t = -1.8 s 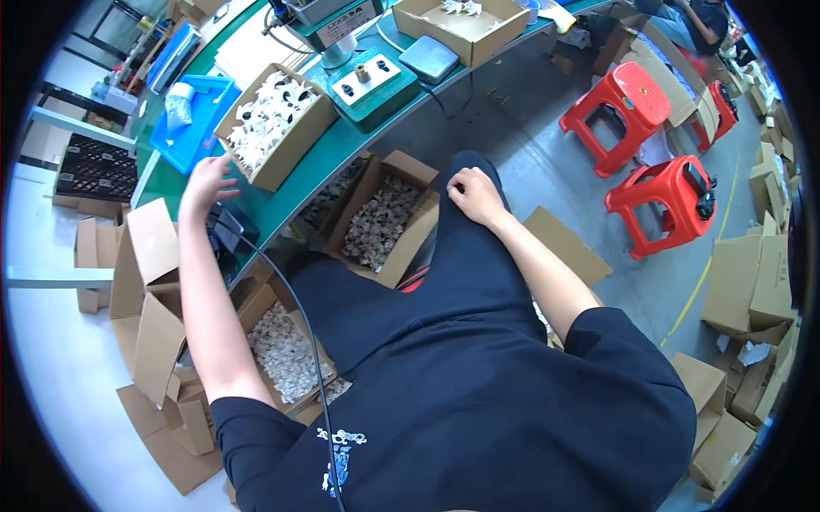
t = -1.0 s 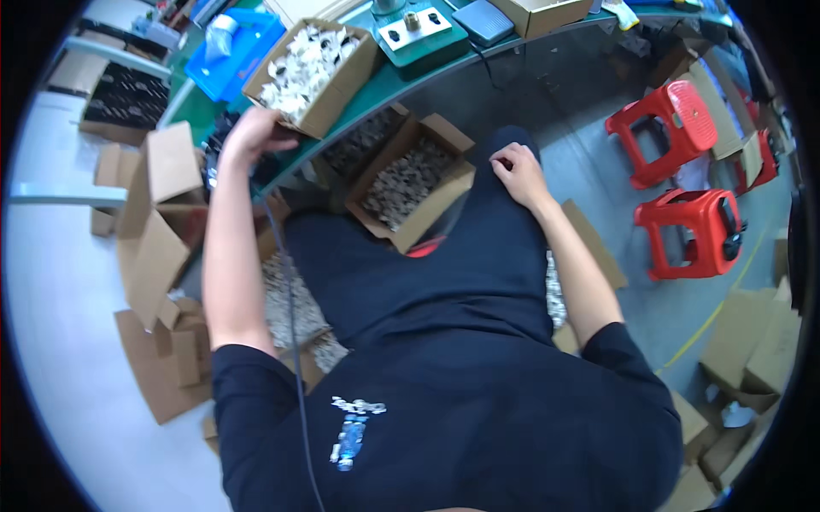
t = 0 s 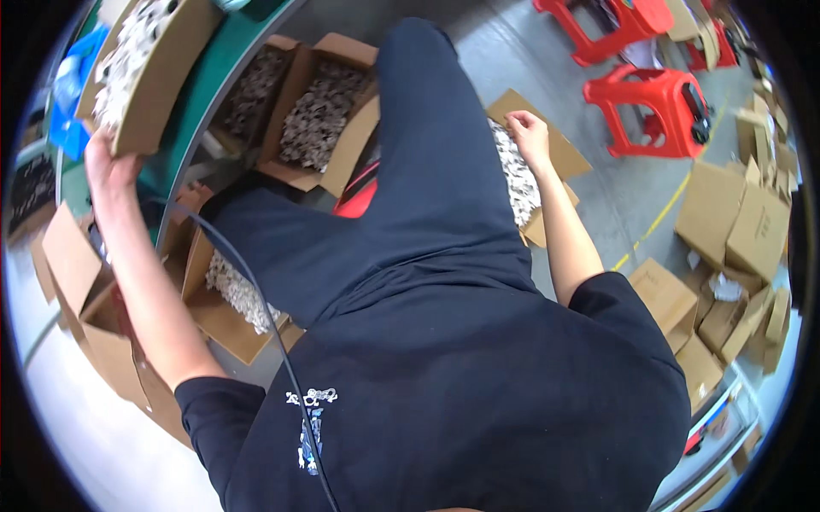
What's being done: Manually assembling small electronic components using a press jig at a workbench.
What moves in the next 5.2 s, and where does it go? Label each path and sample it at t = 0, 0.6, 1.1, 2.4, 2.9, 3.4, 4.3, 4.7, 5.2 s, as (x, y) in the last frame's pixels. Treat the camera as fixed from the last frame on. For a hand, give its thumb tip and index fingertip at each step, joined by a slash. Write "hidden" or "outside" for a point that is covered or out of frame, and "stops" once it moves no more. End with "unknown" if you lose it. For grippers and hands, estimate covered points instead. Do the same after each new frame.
shallow cardboard tray: (147, 70) (113, 206) (184, 381) (356, 355) (350, 320) (336, 341) (289, 365) (287, 359) (201, 413)
batch of white plastic parts: (128, 58) (75, 204) (173, 414) (338, 371) (332, 331) (307, 331) (307, 331) hidden hidden
left hand: (109, 130)/(120, 105) (81, 261)/(83, 224) (203, 437)/(191, 420) (370, 375)/(366, 362) (348, 332)/(347, 327) (327, 357)/(335, 359) (294, 376)/(281, 380) (286, 377)/(270, 373) (189, 463)/(167, 456)
right hand: (507, 116)/(504, 115) (477, 79)/(475, 77) (400, 43)/(399, 40) (368, 98)/(368, 89) unknown

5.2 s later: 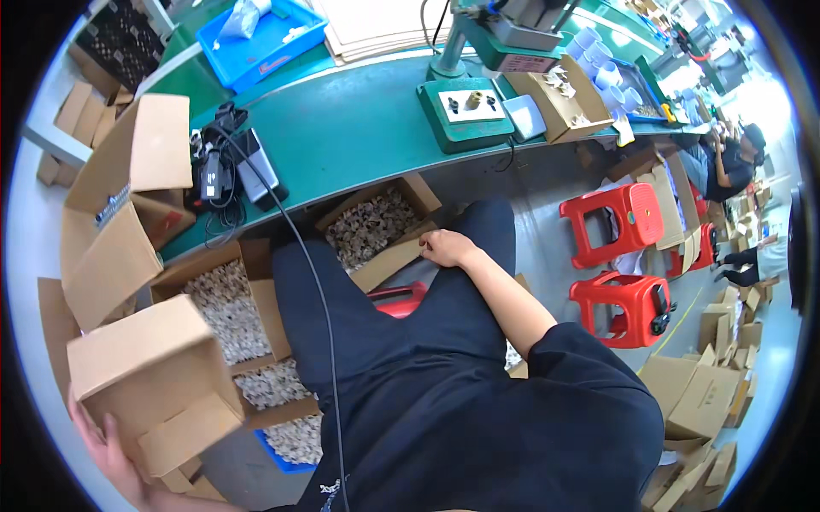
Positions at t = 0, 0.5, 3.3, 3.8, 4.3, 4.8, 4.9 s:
shallow cardboard tray: (156, 384) (345, 102) (352, 115) stops
left hand: (105, 414)/(80, 385) (324, 45)/(302, 38) unknown
right hand: (424, 252)/(423, 245) (429, 249)/(429, 242) (478, 204)/(483, 189) (506, 254)/(510, 246) (520, 286)/(524, 281) (471, 223)/(496, 194) (471, 218)/(497, 189)

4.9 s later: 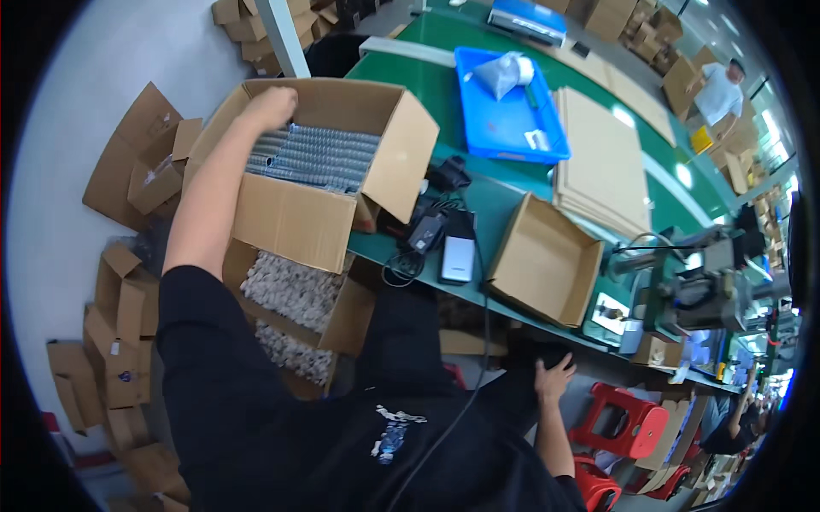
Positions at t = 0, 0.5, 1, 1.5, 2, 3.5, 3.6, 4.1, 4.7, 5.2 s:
left hand: (294, 107)/(294, 108) (237, 153)/(253, 148) (238, 156)/(251, 153) (282, 160)/(294, 149) (260, 172)/(278, 157) (283, 143)/(288, 138) (282, 144)/(287, 139) (289, 149)/(300, 147) (301, 128)/(308, 125) (294, 122)/(304, 119)
right hand: (540, 361)/(571, 355) (554, 357)/(573, 354) (555, 351)/(562, 349) (557, 355)/(564, 352) (538, 364)/(561, 366) (542, 359)/(565, 362) stops

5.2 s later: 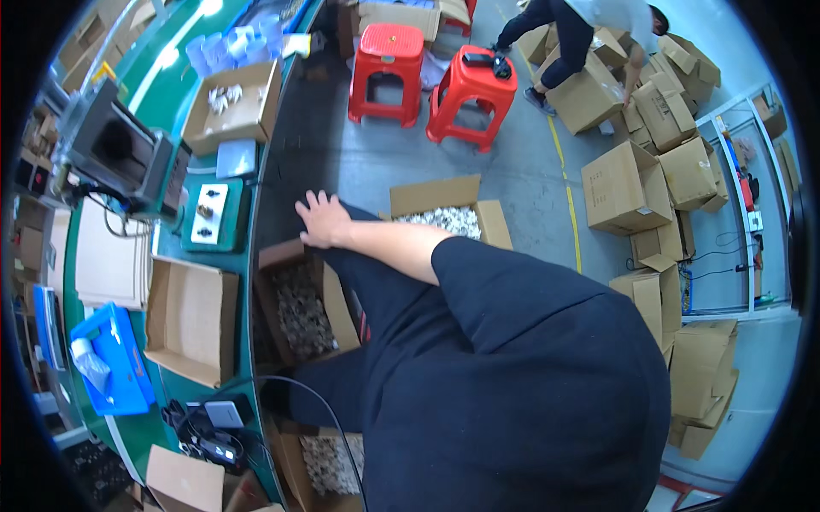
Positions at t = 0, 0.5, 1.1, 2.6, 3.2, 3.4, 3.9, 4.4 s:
right hand: (304, 235)/(301, 203) (302, 239)/(298, 208) (290, 254)/(285, 224) (294, 251)/(288, 222) (298, 248)/(293, 218) (300, 245)/(296, 214) (306, 235)/(302, 203) (300, 241)/(297, 212)

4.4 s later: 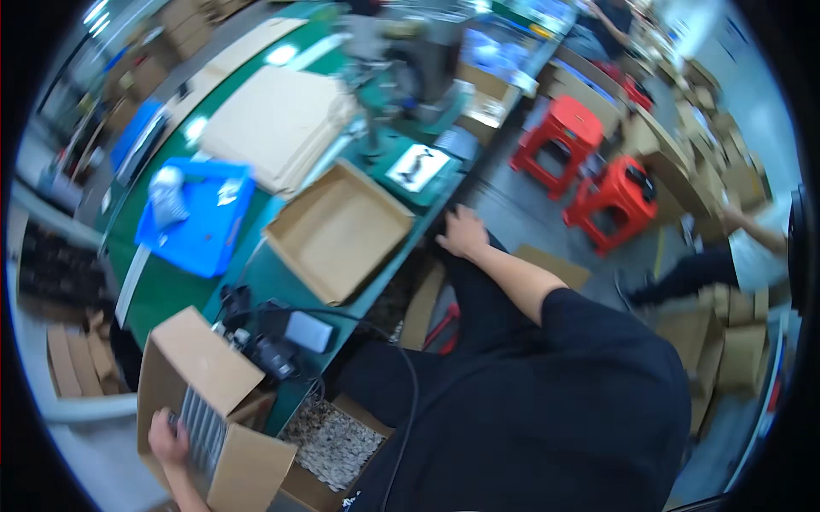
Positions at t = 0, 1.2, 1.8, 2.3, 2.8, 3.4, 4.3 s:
short stack of metal bearings: (173, 424) (434, 364) (435, 339) (405, 371) (382, 424) (385, 435) (395, 446)
left hand: (178, 426)/(167, 415) (421, 339)/(434, 354) (426, 316)/(442, 329) (395, 345)/(414, 349) (363, 404)/(381, 403) (362, 424)/(379, 417) (380, 434)/(404, 436)
right hand: (440, 238)/(450, 214) (449, 343)/(431, 338) (445, 318)/(434, 314) (461, 246)/(453, 251) (478, 255)/(476, 252) (417, 287)/(416, 285) (400, 310)/(399, 303)

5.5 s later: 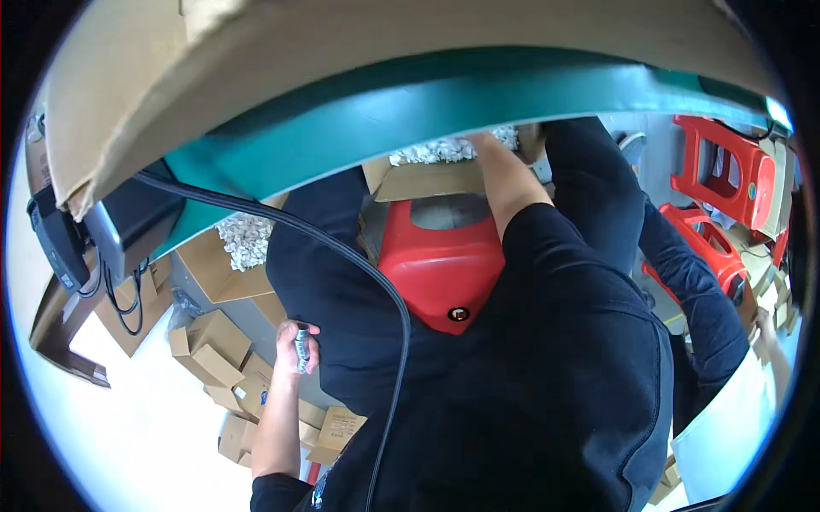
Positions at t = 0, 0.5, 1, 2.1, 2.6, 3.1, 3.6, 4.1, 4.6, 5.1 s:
right hand: (436, 119)/(443, 108) (440, 117)/(442, 110) (445, 104)/(448, 95) (440, 118)/(444, 108) (465, 122)/(463, 116) (470, 130)/(470, 122) (469, 139)/(471, 126) (471, 136)/(476, 122) (473, 140)/(474, 138) (469, 134)/(467, 132)

